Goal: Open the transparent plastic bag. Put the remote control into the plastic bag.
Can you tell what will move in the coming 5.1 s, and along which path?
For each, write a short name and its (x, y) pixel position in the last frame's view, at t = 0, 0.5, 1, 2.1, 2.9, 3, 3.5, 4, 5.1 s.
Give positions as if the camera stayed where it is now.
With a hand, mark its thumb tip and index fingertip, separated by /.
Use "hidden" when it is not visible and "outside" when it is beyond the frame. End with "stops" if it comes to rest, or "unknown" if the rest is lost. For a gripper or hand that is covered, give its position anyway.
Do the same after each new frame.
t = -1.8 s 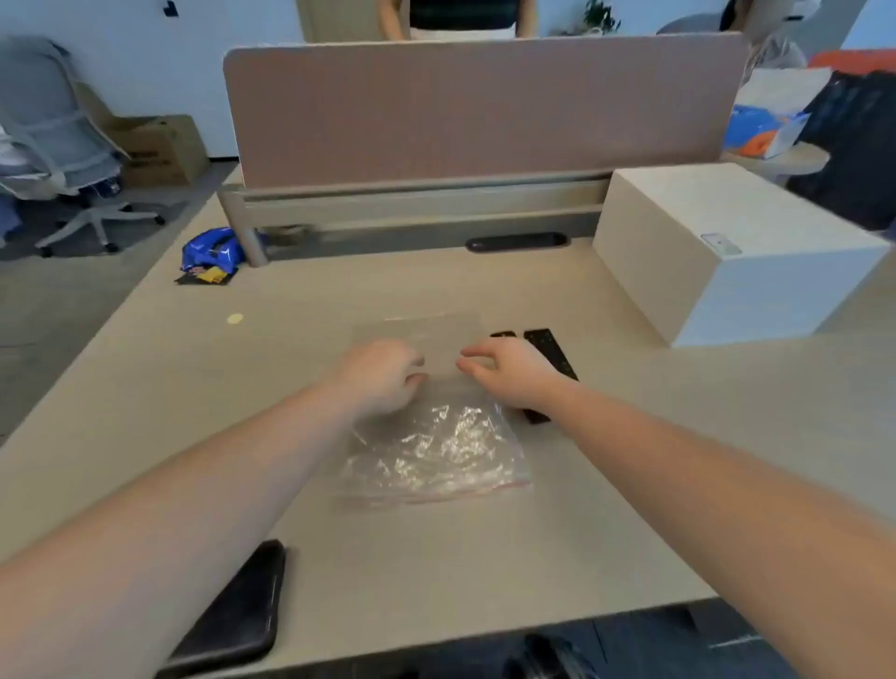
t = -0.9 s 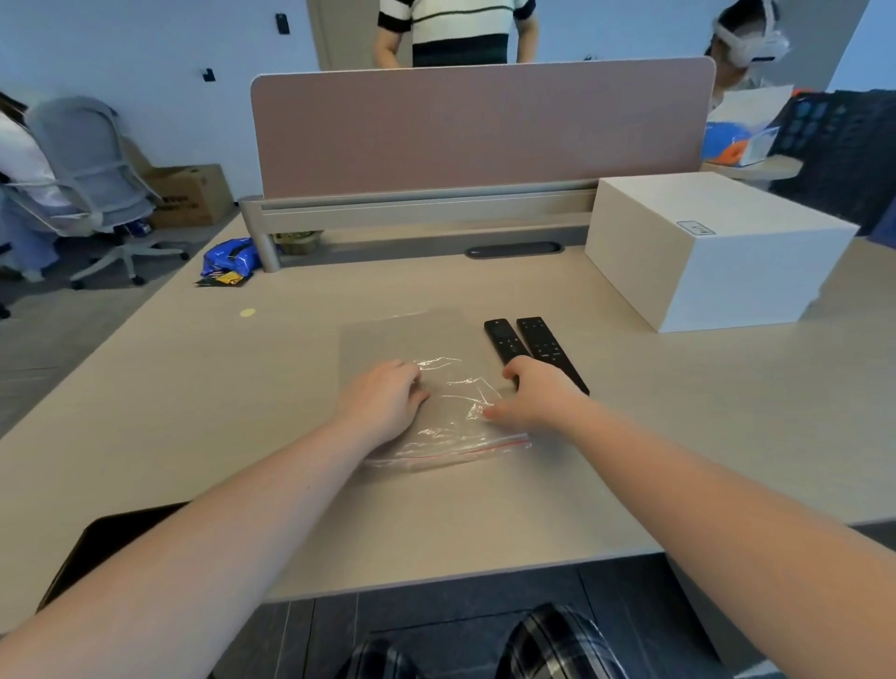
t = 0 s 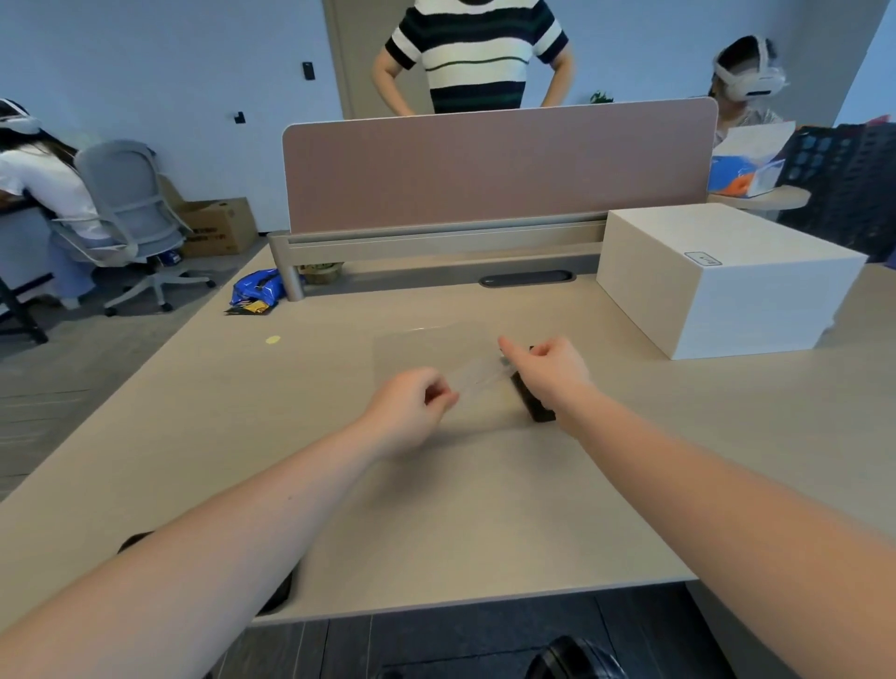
transparent zip plastic bag: (445, 370) (435, 367) (441, 370) (449, 377) (451, 377) (455, 380) (458, 372) (474, 360) (465, 360)
short black remote control: (519, 368) (519, 368) (519, 368) (519, 368) (539, 364) (551, 352) (485, 386) (474, 390) (436, 353)
left hand: (455, 395)/(448, 404) (456, 401)/(455, 407) (433, 388)/(437, 389) (416, 373)/(437, 338) (424, 379)/(422, 360) (424, 375)/(416, 367) (409, 360)/(412, 374) (460, 382)/(461, 393) (444, 381)/(448, 395)
right hand: (501, 336)/(524, 361) (463, 387)/(469, 414) (490, 412)/(485, 420) (514, 387)/(527, 406) (560, 380)/(561, 384) (568, 351)/(569, 352) (512, 396)/(516, 378) (463, 401)/(469, 395) (476, 385)/(466, 396)

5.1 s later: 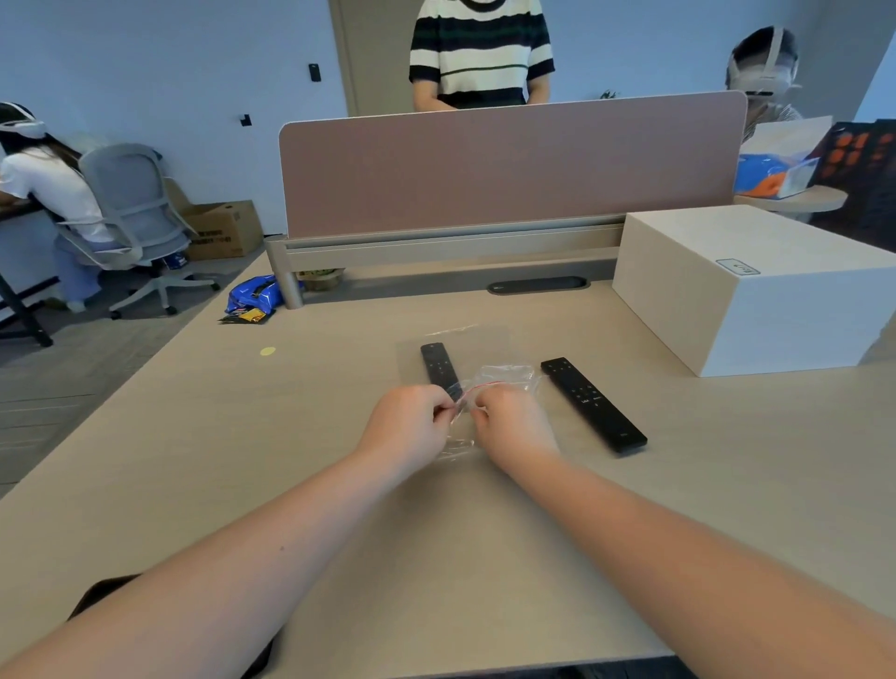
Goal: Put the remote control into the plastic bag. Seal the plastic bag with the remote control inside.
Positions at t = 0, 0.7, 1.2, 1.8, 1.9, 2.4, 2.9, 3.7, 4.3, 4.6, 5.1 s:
transparent zip plastic bag: (472, 378) (481, 392) (477, 381) (485, 383) (483, 382) (476, 385) (465, 381) (480, 390) (477, 399) (490, 393) (485, 393)
long black remote control: (594, 405) (616, 410) (563, 464) (509, 411) (501, 402) (474, 387) (464, 366) (480, 380) stops
left hand: (449, 404)/(453, 418) (441, 398)/(453, 404) (412, 400)/(424, 407) (452, 399)/(460, 406) (449, 400)/(457, 407) (445, 405)/(453, 412) (445, 406)/(449, 408) (437, 441)/(415, 456) (422, 436)/(404, 448) (434, 437)/(416, 449) (423, 438)/(416, 452)
right hand: (484, 406)/(473, 418) (608, 416)/(610, 402) (550, 437)/(543, 411) (511, 419)/(518, 415) (506, 421)/(509, 408) (524, 427)/(504, 418) (509, 407)/(487, 399) (594, 396)/(581, 399) (523, 419)/(498, 395) (470, 473)/(479, 472) (455, 446)/(473, 460)

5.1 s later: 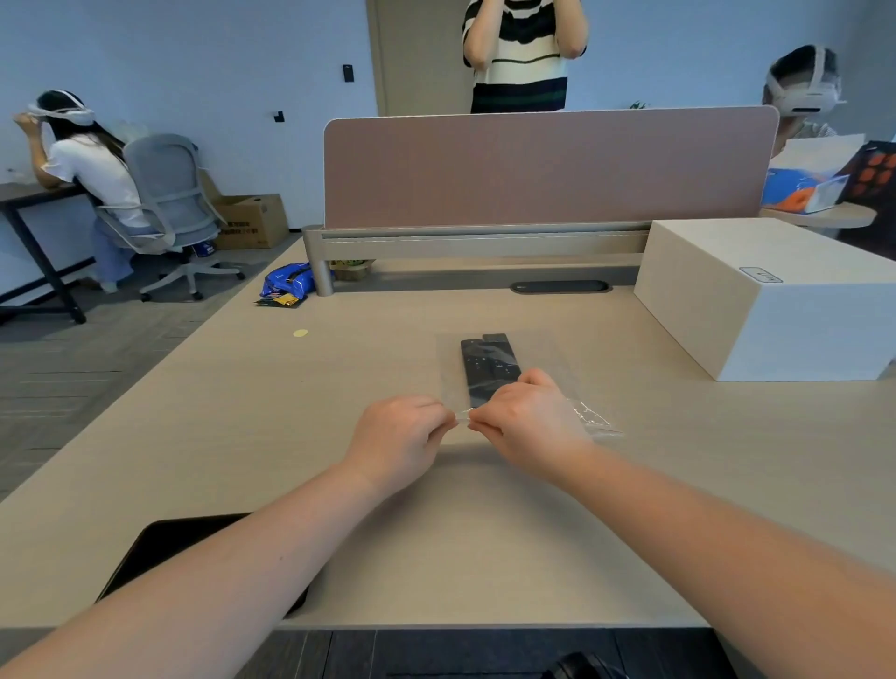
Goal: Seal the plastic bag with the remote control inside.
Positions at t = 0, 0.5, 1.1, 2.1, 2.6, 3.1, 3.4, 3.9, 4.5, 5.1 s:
transparent zip plastic bag: (511, 378) (511, 376) (503, 378) (506, 375) (505, 375) (507, 380) (512, 387) (524, 407) (513, 403) (538, 383)
short black remote control: (473, 371) (473, 371) (473, 371) (473, 371) (473, 371) (473, 371) (473, 371) (473, 371) (495, 366) (526, 341)
long black remote control: (501, 363) (501, 363) (501, 363) (501, 363) (501, 363) (501, 363) (501, 363) (501, 363) (514, 369) (540, 352)
left hand: (452, 416)/(442, 429) (437, 412)/(441, 425) (474, 416)/(466, 427) (484, 416)/(475, 416) (478, 418)/(471, 432) (469, 422)/(460, 440) (469, 448)/(464, 458) (501, 455)/(483, 461) (502, 455)/(464, 381) (532, 427)/(503, 358)
right hand: (479, 426)/(495, 440) (513, 427)/(502, 431) (504, 405)/(514, 426) (499, 407)/(516, 424) (505, 410)/(521, 425) (608, 448)/(585, 441) (626, 482)/(593, 453) (628, 443)/(606, 447) (556, 413)/(562, 384) (582, 386)/(582, 393)

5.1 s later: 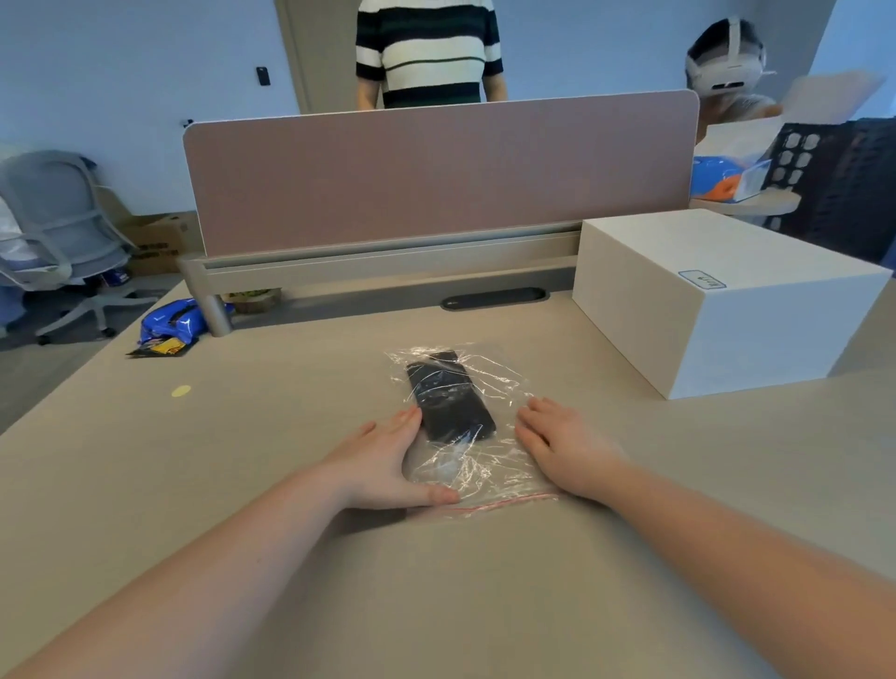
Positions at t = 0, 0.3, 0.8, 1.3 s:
transparent zip plastic bag: (468, 430) (505, 390) (537, 349) (535, 354)
short black remote control: (431, 403) (473, 365) (517, 331) (516, 332)
long black remote control: (465, 395) (502, 360) (542, 329) (543, 328)
left hand: (458, 500)/(426, 401) (501, 443)/(472, 364) (541, 390)/(517, 335) (531, 393)/(491, 338)
right hand: (520, 426)/(522, 431) (556, 385)/(563, 383) (593, 349)/(594, 347) (598, 356)/(612, 365)

